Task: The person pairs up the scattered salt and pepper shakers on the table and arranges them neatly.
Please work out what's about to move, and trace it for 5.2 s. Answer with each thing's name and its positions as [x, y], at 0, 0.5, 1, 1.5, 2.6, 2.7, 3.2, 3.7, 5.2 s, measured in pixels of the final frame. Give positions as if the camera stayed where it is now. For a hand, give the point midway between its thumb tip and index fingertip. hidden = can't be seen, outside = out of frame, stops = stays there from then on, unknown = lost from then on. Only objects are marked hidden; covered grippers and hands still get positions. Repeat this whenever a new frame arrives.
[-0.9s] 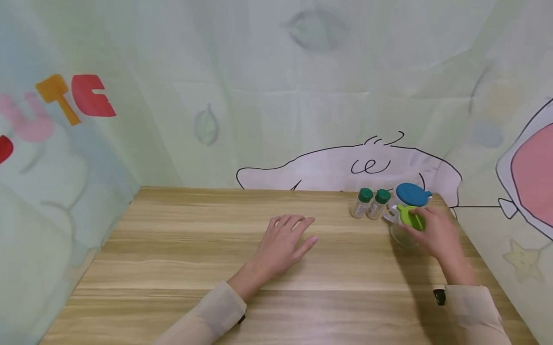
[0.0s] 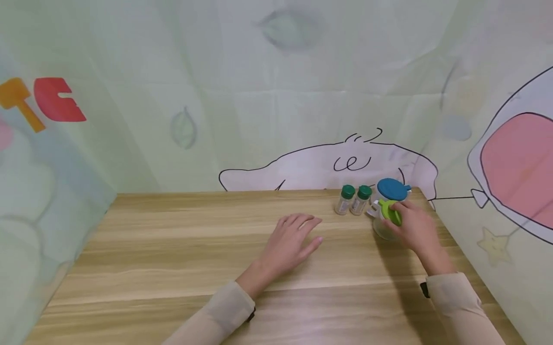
small clear shaker with green cap: [345, 199] [345, 199] [345, 199] [345, 199] [345, 199] [345, 199] [348, 199] [347, 200] [324, 199]
left hand: [311, 229] [320, 227] [329, 220] [338, 215] [348, 193] [350, 191] [345, 192] [342, 191] [321, 193]

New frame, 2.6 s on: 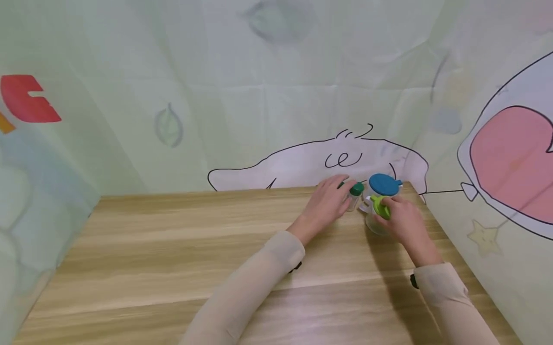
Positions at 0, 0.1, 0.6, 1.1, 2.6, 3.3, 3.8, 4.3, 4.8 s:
small clear shaker with green cap: [338, 194] [338, 194] [340, 197] [339, 197] [316, 197] [296, 201] [274, 200] [266, 205] [243, 211]
left hand: [341, 190] [342, 188] [337, 189] [334, 189] [313, 191] [292, 195] [270, 195] [261, 199] [238, 204]

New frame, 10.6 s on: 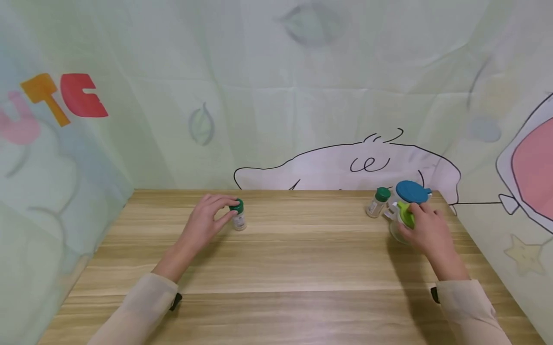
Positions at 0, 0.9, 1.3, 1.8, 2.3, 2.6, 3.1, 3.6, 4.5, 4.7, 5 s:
clear seasoning jar with lime green lid: [408, 222] [410, 222] [411, 223] [410, 223] [413, 225] [409, 225] [401, 226] [392, 226] [370, 226] [364, 225] [354, 225]
right hand: [391, 216] [400, 211] [401, 210] [402, 208] [404, 208] [401, 208] [391, 210] [380, 211] [356, 210] [350, 210] [340, 210]

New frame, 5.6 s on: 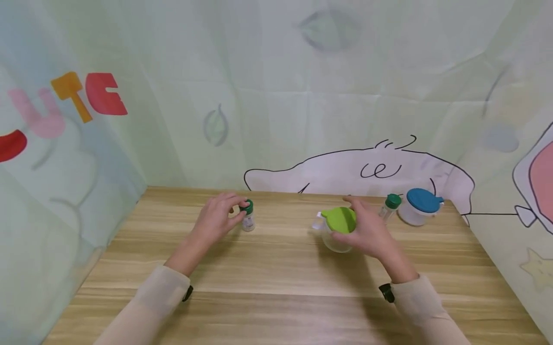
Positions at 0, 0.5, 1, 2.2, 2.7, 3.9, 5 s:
clear seasoning jar with lime green lid: [340, 229] [321, 230] [306, 230] [288, 231] [282, 231] [275, 227] [273, 227]
right hand: [326, 214] [307, 217] [293, 215] [272, 218] [265, 219] stops

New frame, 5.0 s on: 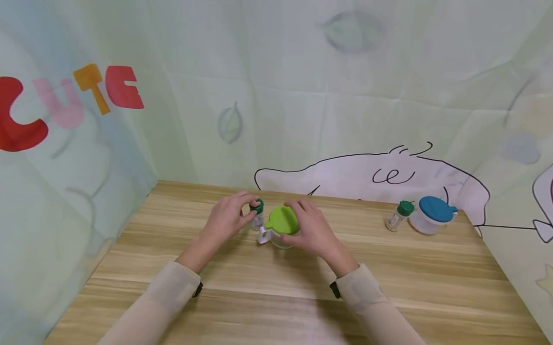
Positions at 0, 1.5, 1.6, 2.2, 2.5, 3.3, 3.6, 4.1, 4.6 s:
right hand: [273, 219] [276, 223] [276, 221] [276, 217] [274, 217] [274, 216] [274, 216] [275, 217] [286, 213]

